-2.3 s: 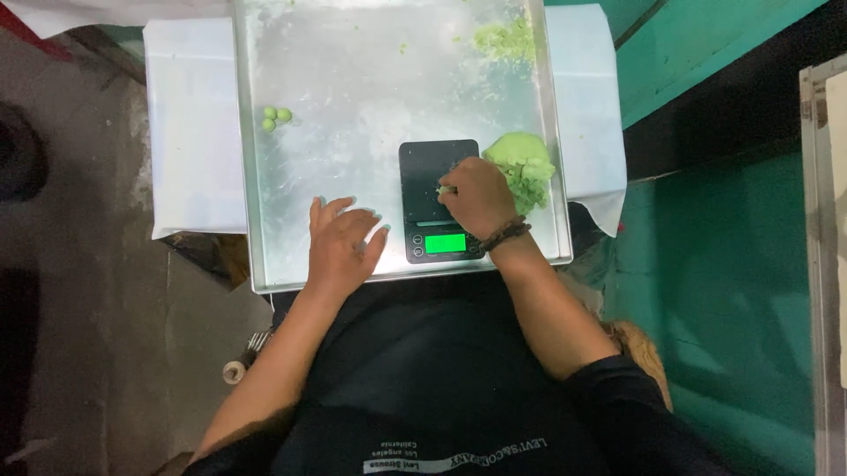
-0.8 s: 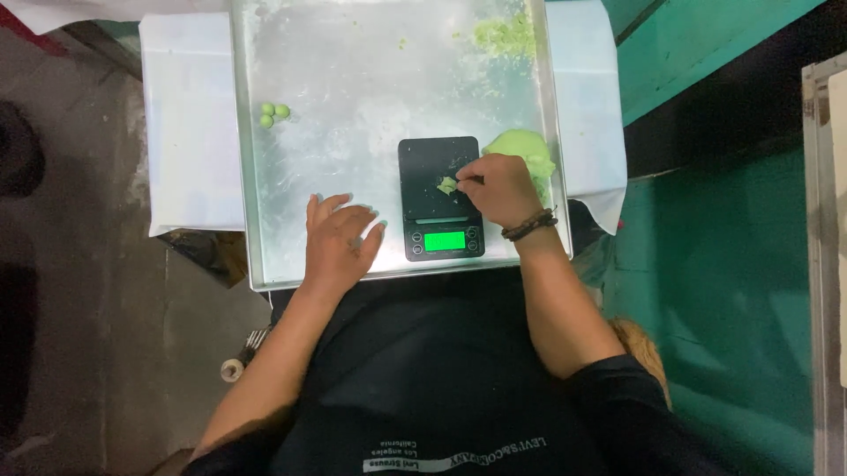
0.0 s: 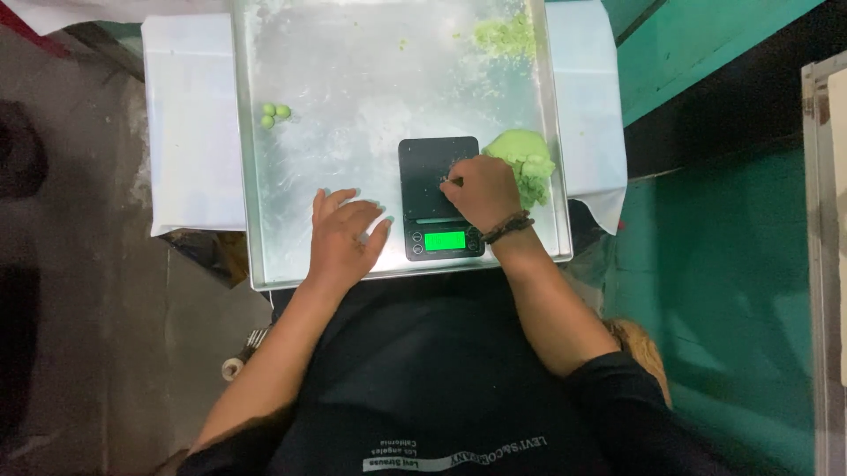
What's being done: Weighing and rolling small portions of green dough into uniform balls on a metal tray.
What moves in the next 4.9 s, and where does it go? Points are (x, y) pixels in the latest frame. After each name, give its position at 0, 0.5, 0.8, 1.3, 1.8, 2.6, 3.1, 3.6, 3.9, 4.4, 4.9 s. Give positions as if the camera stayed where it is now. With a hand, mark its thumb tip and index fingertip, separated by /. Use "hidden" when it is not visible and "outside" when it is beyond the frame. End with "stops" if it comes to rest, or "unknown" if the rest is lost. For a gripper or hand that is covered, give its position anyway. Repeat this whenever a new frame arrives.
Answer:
left hand: (387, 221)/(381, 212) (435, 192)/(435, 173) (442, 199)/(443, 184) (442, 177)/(434, 183) (429, 184)/(436, 174) (424, 191)/(431, 180) (433, 199)/(437, 200) (437, 183)/(435, 189) (431, 189)/(438, 179) (388, 201)/(391, 188) (391, 204)/(392, 194)
right hand: (440, 181)/(446, 176) (447, 182)/(446, 176) (451, 185)/(446, 179) (534, 154)/(525, 154) (533, 150)/(520, 145) (444, 187)/(441, 179) (446, 188)/(444, 186) (526, 153)/(521, 152) (529, 152)/(524, 146) (453, 182)/(449, 174) (436, 197)/(434, 183)

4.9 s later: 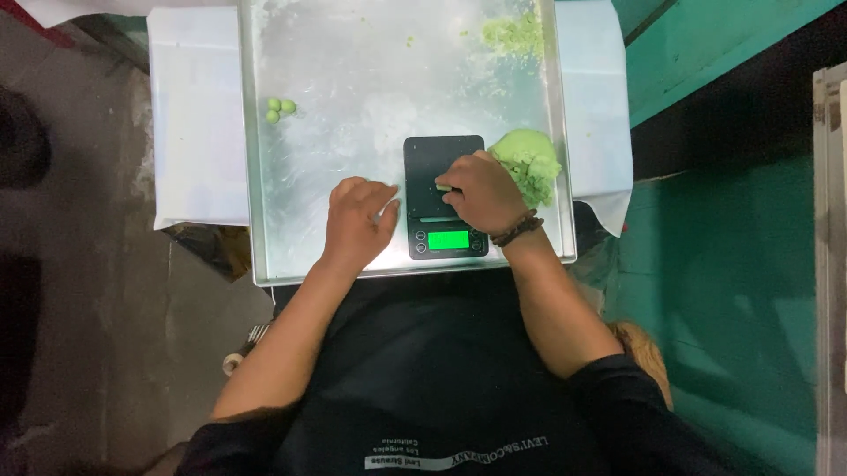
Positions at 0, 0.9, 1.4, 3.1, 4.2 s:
small piece of green dough: (443, 186) (403, 192) hidden hidden hidden
left hand: (395, 201)/(397, 191) (384, 145)/(399, 122) (387, 148)/(413, 133) (458, 226)/(449, 109) (466, 218)/(476, 130)
right hand: (440, 195)/(438, 182) (405, 191)/(391, 178) (395, 204)/(395, 208) (496, 140)/(408, 108) (453, 156)/(399, 134)

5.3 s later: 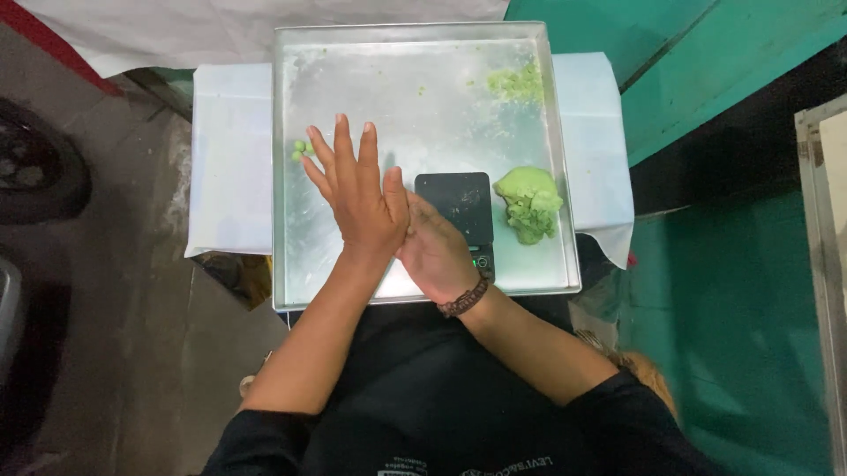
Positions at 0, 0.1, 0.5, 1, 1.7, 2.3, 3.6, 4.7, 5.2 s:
left hand: (398, 169)/(374, 125) (407, 181)/(398, 154) (433, 219)/(435, 207) (409, 208)/(412, 198) (412, 210)/(412, 202) (414, 218)/(419, 204) stops
right hand: (417, 204)/(393, 184) (431, 194)/(408, 176) (436, 200)/(427, 181) (413, 210)/(415, 195) (421, 214)/(419, 195) (426, 215)/(425, 202) (428, 213)/(426, 205) (425, 218)/(423, 204) (421, 221)/(422, 203)

